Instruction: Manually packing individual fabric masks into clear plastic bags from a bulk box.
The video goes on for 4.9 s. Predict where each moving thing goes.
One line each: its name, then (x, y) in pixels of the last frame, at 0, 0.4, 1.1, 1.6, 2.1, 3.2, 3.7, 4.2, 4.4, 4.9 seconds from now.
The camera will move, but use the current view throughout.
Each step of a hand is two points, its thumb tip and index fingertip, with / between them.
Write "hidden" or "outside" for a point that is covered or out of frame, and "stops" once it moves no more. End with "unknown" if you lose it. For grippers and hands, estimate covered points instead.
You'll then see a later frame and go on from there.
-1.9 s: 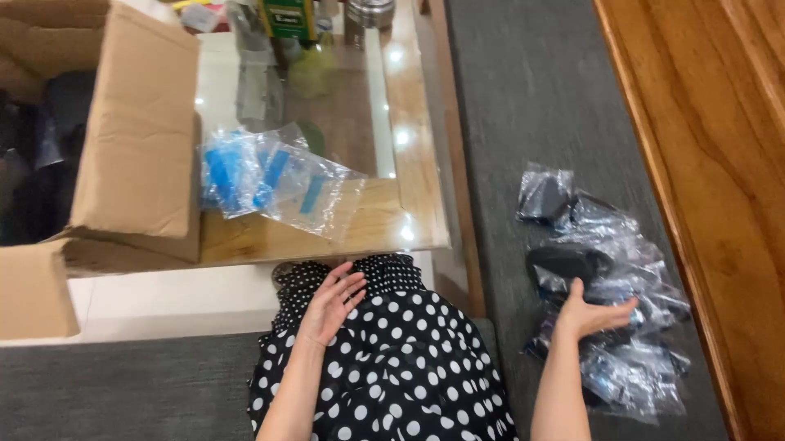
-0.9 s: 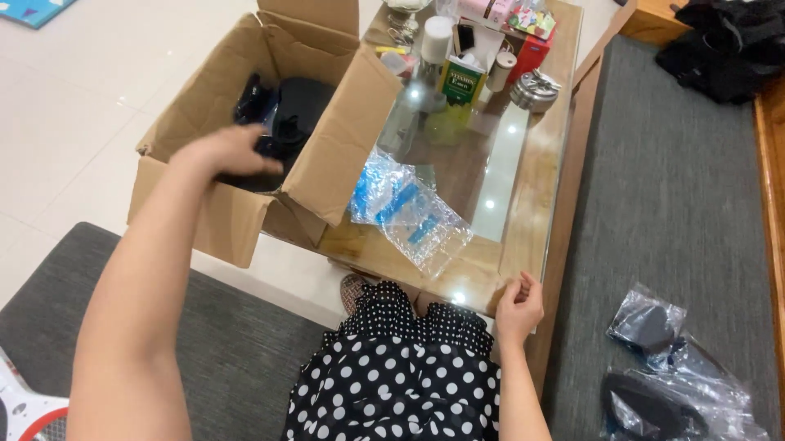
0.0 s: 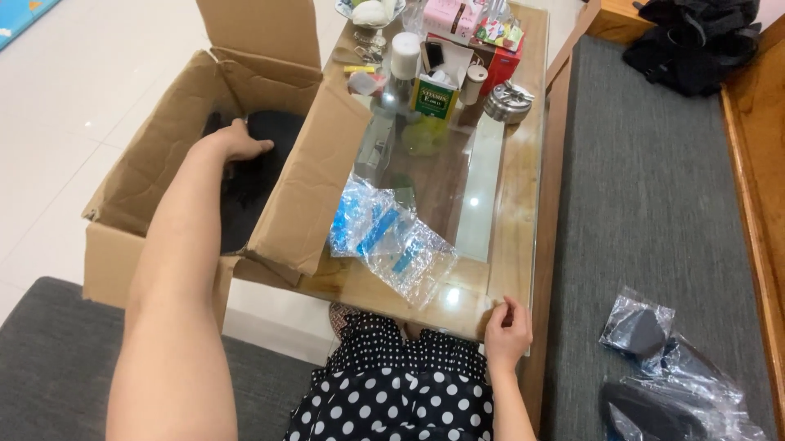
stack of black fabric masks: (245, 153) (245, 145) (204, 44) (454, 292) (476, 310) (469, 304) (493, 289) (453, 296) (447, 297) (442, 296)
left hand: (275, 141)/(241, 124) (280, 138)/(240, 124) (207, 68)/(180, 45) (442, 305)/(444, 275) (458, 323)/(473, 296) (461, 329)/(483, 304) (474, 338)/(415, 296) (461, 306)/(443, 290) (456, 306)/(431, 289) (455, 306)/(429, 286)
right hand: (505, 306)/(504, 298) (505, 304)/(502, 298) (502, 304)/(499, 299) (464, 331)/(505, 283) (474, 325)/(491, 297) (480, 320)/(486, 305) (500, 306)/(503, 292) (467, 309)/(488, 286) (463, 315)/(490, 285) (466, 309)/(468, 310)

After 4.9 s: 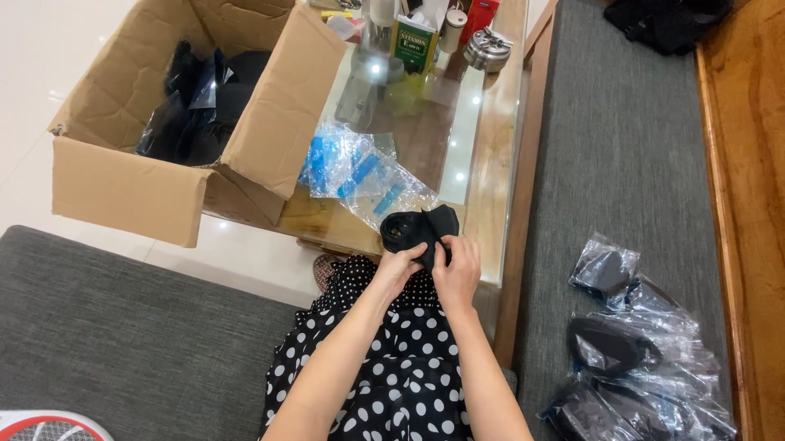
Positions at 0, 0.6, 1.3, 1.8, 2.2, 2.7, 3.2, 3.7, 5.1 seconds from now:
stack of black fabric masks: (417, 233) (409, 231) (398, 221) (389, 214) (392, 209) (388, 208) (392, 213) (388, 212) (356, 206)
black fabric mask: (435, 227) (434, 224) (464, 233) (465, 230) (464, 230) (462, 231) (468, 237) stops
left hand: (430, 242)/(405, 229) (427, 246)/(406, 227) (411, 237)/(388, 219) (405, 224)/(380, 210) (408, 219)/(378, 205) (396, 220)/(380, 204) (403, 224)/(377, 209) (398, 224)/(375, 211) (359, 216)/(361, 209)
right hand: (439, 242)/(441, 242) (450, 237)/(457, 231) (463, 246)/(477, 224) (455, 249)/(463, 231) (454, 251)/(463, 232) (451, 246)/(465, 224) (421, 226)/(433, 201) (417, 226)/(424, 205) (390, 239)/(391, 220)

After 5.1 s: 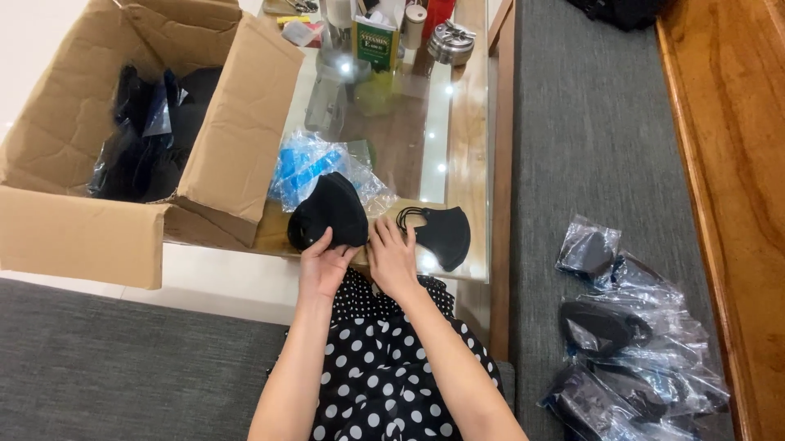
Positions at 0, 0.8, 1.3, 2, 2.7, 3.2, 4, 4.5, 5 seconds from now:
stack of black fabric masks: (329, 216) (314, 227) (333, 238) (378, 249) (371, 247) stops
black fabric mask: hidden hidden hidden hidden (394, 241) (439, 226) (444, 231) stops
left hand: (332, 226)/(335, 218) (315, 240)/(315, 232) (333, 252)/(334, 240) (388, 258)/(362, 245) (389, 255)/(370, 239) (375, 259)/(355, 242) stops
right hand: (369, 245)/(367, 225) (362, 243)/(350, 216) (380, 241)/(367, 204) (408, 259)/(415, 236) (410, 255)/(413, 253) (455, 241)/(460, 240) (449, 250)/(455, 241) (449, 251)/(453, 243) (410, 255)/(405, 245)

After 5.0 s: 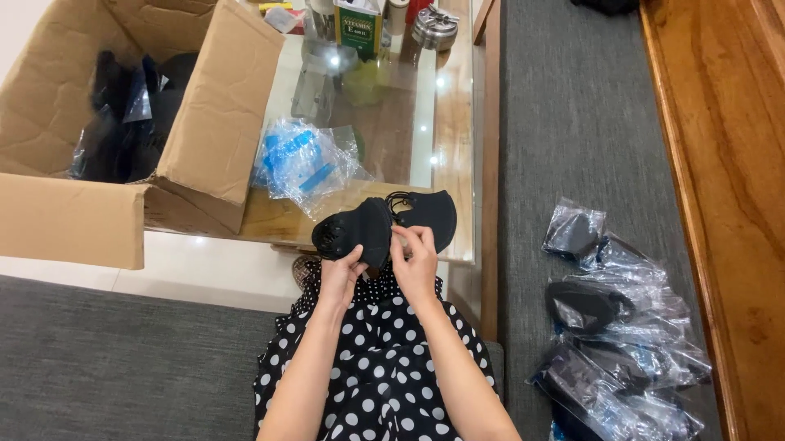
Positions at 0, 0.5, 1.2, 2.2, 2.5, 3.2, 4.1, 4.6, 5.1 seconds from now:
black fabric mask: hidden (374, 226) (375, 223) (427, 213) (427, 214) (429, 216) (429, 216) hidden hidden
black fabric mask: hidden hidden hidden hidden hidden hidden (371, 221) (425, 211) (426, 214)
right hand: (396, 238)/(392, 229) (380, 246)/(380, 235) (403, 233)/(400, 230) (432, 238)/(438, 230) (431, 238)/(438, 229) (397, 240)/(395, 227) (386, 239)/(387, 234) (443, 226)/(444, 226) (434, 233)/(450, 214)

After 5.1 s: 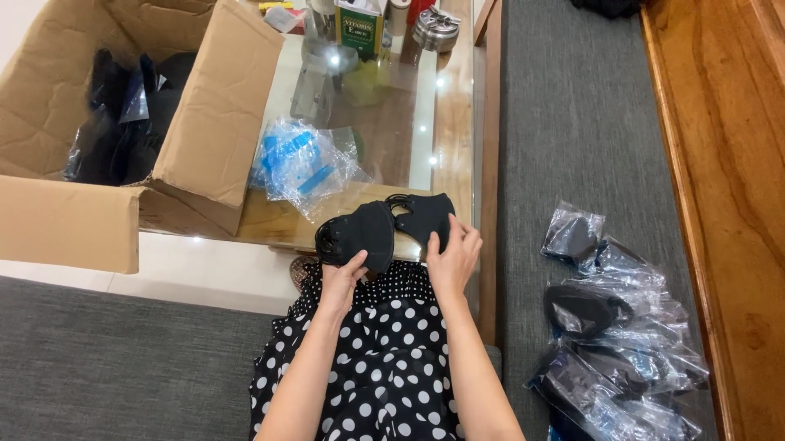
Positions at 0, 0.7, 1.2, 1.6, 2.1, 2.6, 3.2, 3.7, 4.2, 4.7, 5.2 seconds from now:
black fabric mask: hidden hidden hidden (374, 231) (373, 231) (425, 215) (425, 215) (424, 216) (434, 212) stops
left hand: (369, 249)/(342, 232) (367, 249)/(341, 235) (365, 248)/(342, 234) (366, 250)/(344, 235) (368, 251)/(344, 235) (368, 249)/(344, 234) (369, 242)/(343, 231) (361, 245)/(350, 229) (376, 244)/(364, 223) stops
right hand: (434, 235)/(450, 216) (426, 235)/(440, 214) (393, 245)/(393, 229) (379, 248)/(383, 243) (384, 247)/(385, 243) (441, 232)/(444, 231) (437, 233)/(451, 221) (440, 230)/(443, 224) (412, 233)/(410, 216) (398, 243)/(405, 234) (398, 245)/(397, 241)

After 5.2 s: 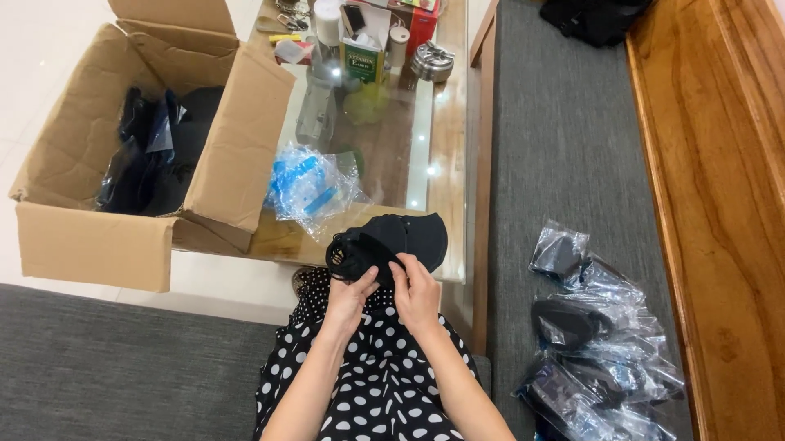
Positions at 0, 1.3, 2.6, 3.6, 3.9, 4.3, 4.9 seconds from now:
stack of black fabric masks: (357, 257) (348, 251) (364, 253) (349, 251) (342, 251) (347, 249) (355, 250)
black fabric mask: (384, 241) (419, 240) (428, 233) hidden hidden hidden hidden
left hand: (378, 267)/(362, 246) (362, 262)/(332, 251) (376, 265)/(350, 249) (363, 265)/(343, 249) (354, 263)/(325, 251) (360, 260)/(330, 248) (367, 260)/(338, 249)
right hand: (395, 263)/(395, 259) (435, 252)/(447, 247) (401, 247)/(403, 234) (416, 244)/(416, 239) (438, 243)/(439, 242) (434, 249)/(447, 240) (433, 248)/(441, 239)

